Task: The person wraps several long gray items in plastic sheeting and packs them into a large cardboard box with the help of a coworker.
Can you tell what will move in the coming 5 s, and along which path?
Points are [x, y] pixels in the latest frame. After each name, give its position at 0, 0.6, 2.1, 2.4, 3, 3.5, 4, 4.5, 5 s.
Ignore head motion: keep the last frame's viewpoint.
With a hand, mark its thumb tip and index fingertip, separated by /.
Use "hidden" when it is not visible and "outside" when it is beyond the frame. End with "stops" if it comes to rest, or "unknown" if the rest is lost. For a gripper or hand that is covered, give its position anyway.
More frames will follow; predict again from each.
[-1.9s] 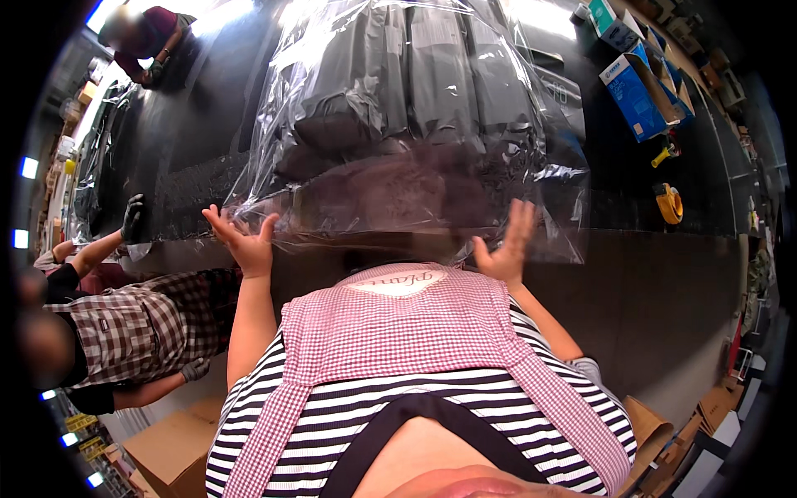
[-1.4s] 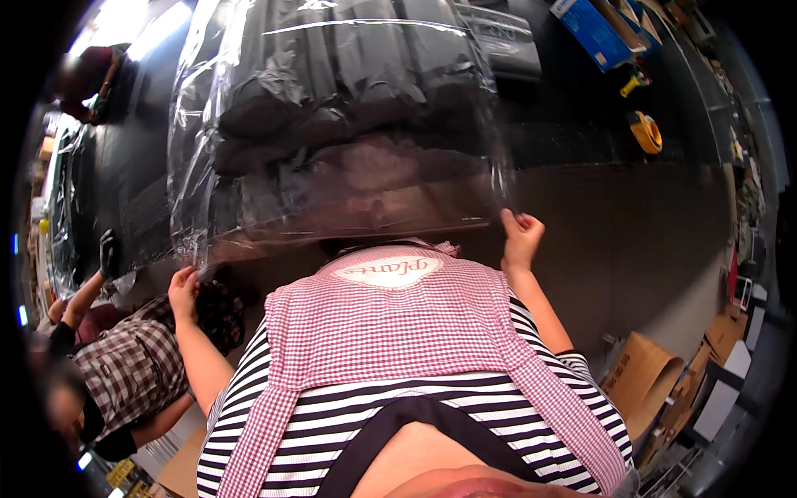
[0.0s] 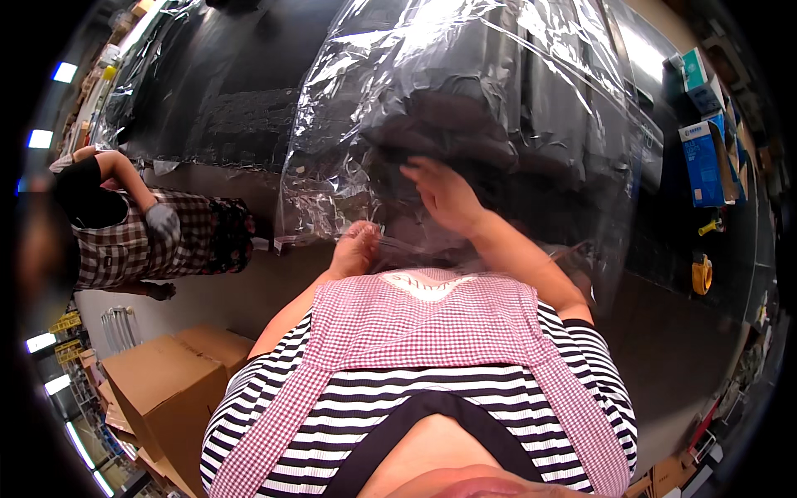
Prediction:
clear plastic bag of gray rolls: [479, 106] [468, 95] [495, 100] [483, 101] [523, 110] [544, 114] [546, 131] [540, 127] [534, 142]
left hand: [366, 227]/[372, 228] [378, 263]/[377, 277] [350, 184]/[351, 183] [282, 96]/[272, 68] [285, 140]/[290, 136] [265, 143]/[296, 130] [580, 283]/[584, 277] [578, 283]/[581, 278] [516, 253]/[531, 253]
right hand: [423, 186]/[409, 169] [421, 139]/[412, 128] [570, 257]/[576, 240] [593, 280]/[597, 281] [599, 271]/[603, 275] [586, 279]/[588, 265] [578, 286]/[570, 279] [578, 286]/[571, 283] [604, 277]/[622, 270]

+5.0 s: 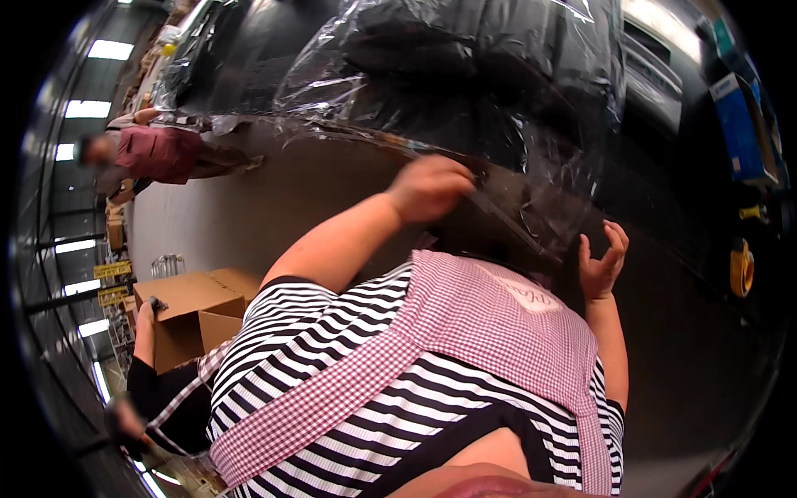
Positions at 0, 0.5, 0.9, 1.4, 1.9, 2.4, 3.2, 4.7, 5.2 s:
clear plastic bag of gray rolls: [467, 75] [453, 52] [450, 48] [442, 64] [438, 65] [447, 46] [441, 40] [511, 3] [531, 6]
left hand: [457, 189]/[469, 189] [279, 130]/[287, 119] [284, 133]/[289, 128] [269, 149]/[269, 146] [282, 123]/[286, 121] [270, 106]/[271, 113] [249, 102]/[260, 102] [604, 141]/[609, 151] [605, 170]/[602, 162]
right hand: [588, 236]/[607, 228] [572, 225]/[569, 221] [568, 235]/[566, 229] [593, 246]/[595, 243] [608, 220]/[606, 218] [640, 191]/[628, 198] [642, 205]/[627, 204] [601, 165]/[595, 169] [604, 165]/[595, 173]

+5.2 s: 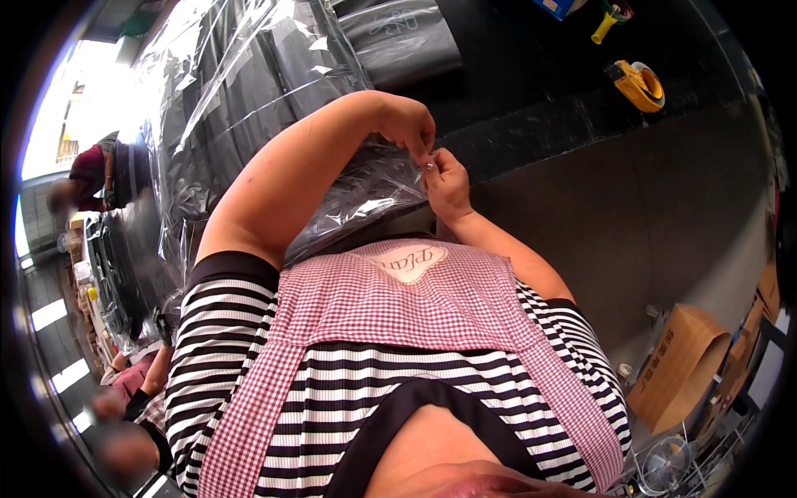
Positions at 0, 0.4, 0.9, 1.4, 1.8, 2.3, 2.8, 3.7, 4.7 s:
clear plastic bag of gray rolls: [255, 106] [246, 113] [253, 135] [249, 132] [261, 136] [274, 137] [210, 178] [270, 129] [243, 165]
thin adhesive backing strip: [427, 162] [375, 150] [123, 273] [157, 259] [184, 341] [169, 316] [136, 260] [151, 334] [157, 310]
left hand: [424, 164]/[419, 156] [372, 128]/[371, 130] [50, 320]/[46, 315] [109, 301]/[95, 306] [139, 389]/[139, 375] [194, 386]/[180, 380] [194, 312]/[181, 307] [203, 335]/[171, 335] [193, 286]/[188, 293]
right hand: [423, 156]/[424, 168] [422, 161]/[419, 168] [442, 151]/[441, 161] [453, 147]/[451, 157] [460, 133]/[464, 146] [475, 123]/[482, 139] [472, 118]/[478, 134] [474, 120]/[476, 133] [440, 141]/[466, 126]

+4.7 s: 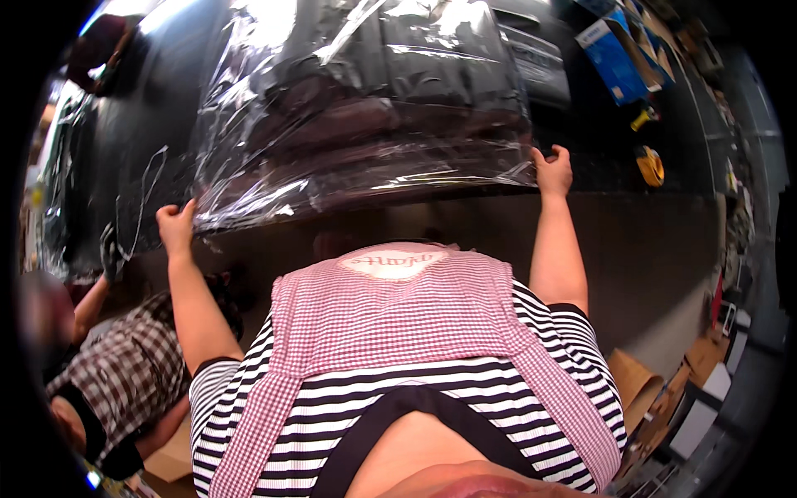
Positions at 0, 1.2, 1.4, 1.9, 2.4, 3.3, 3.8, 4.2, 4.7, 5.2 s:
clear plastic bag of gray rolls: [367, 81] [361, 67] [367, 53] [375, 78] [380, 75] [401, 117] [390, 260] [404, 267] [391, 264] [413, 339]
left hand: [188, 202]/[174, 210] [253, 181]/[217, 169] [254, 181]/[251, 180] [263, 261]/[262, 258] [279, 239]/[290, 227] [388, 347]/[383, 334] [438, 428]/[430, 421] [457, 416]/[447, 410] [474, 406]/[466, 404] [505, 393]/[495, 390]
right hand: [534, 152]/[552, 149] [506, 137]/[502, 133] [501, 137]/[500, 133] [513, 202]/[511, 192] [544, 174]/[521, 183] [551, 224]/[545, 209] [556, 280]/[547, 259] [559, 261]/[550, 249] [560, 238]/[549, 230] [593, 231]/[564, 210]

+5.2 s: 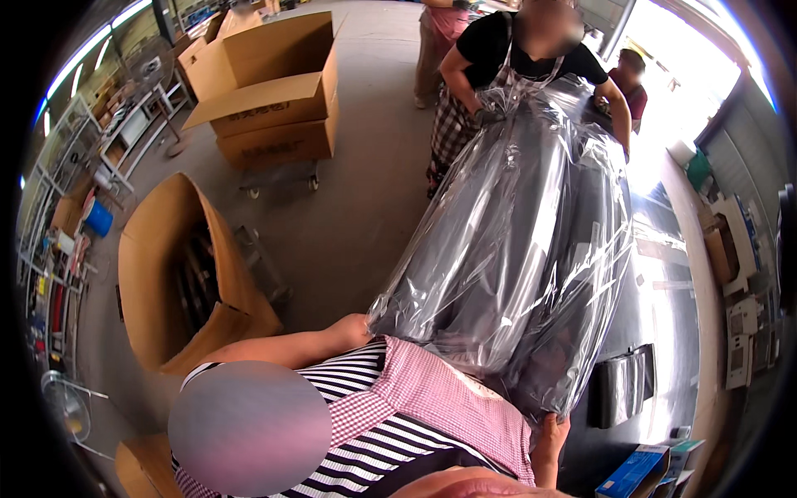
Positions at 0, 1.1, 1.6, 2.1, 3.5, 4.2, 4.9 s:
clear plastic bag of gray rolls: [517, 243] [341, 95] [274, 43] [237, 32] [306, 80] [283, 74] [290, 89]
left hand: [380, 338]/[381, 331] [254, 156]/[259, 145] [204, 31]/[215, 28] [202, 30]/[207, 31] [234, 78]/[233, 81] [257, 93]/[261, 91] [257, 113]/[262, 111]
right hand: [553, 412]/[553, 399] [422, 198]/[447, 190] [392, 61]/[433, 36] [250, 41]/[272, 12] [217, 107]/[222, 99] [296, 78]/[299, 78] [290, 102]/[294, 105]

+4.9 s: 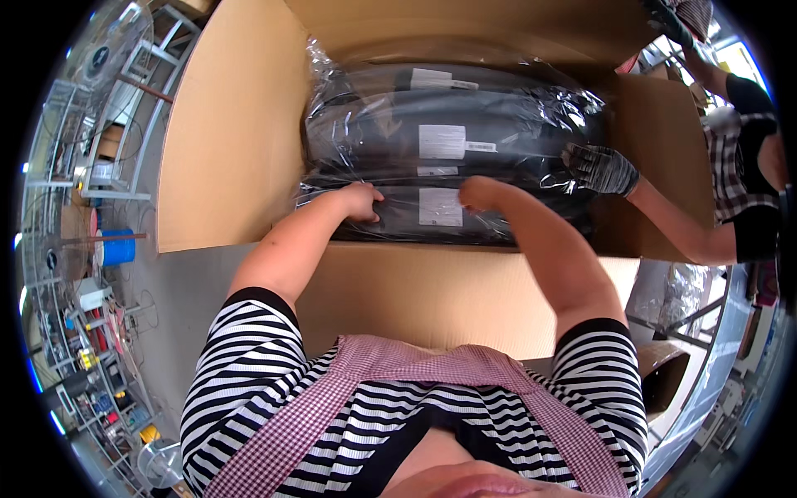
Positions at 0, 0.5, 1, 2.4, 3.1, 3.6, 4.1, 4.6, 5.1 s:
clear plastic bag of gray rolls: [448, 152] [453, 156] [450, 153] [453, 151] [456, 159] [462, 163] [457, 156] [477, 162] [508, 172]
left hand: [375, 225]/[379, 199] [344, 170]/[344, 171] [368, 120]/[370, 118] [358, 112]/[365, 114] [375, 119]/[371, 123] [372, 95]/[364, 106] [368, 97]/[364, 90] [358, 218]/[357, 192] [438, 283]/[443, 262]
right hand: [459, 210]/[464, 211] [434, 153]/[435, 145] [487, 162]/[487, 161] [521, 129]/[530, 136] [527, 131]/[528, 140] [568, 131]/[564, 139] [557, 124]/[560, 128] [528, 235]/[538, 240] [575, 321]/[577, 314]

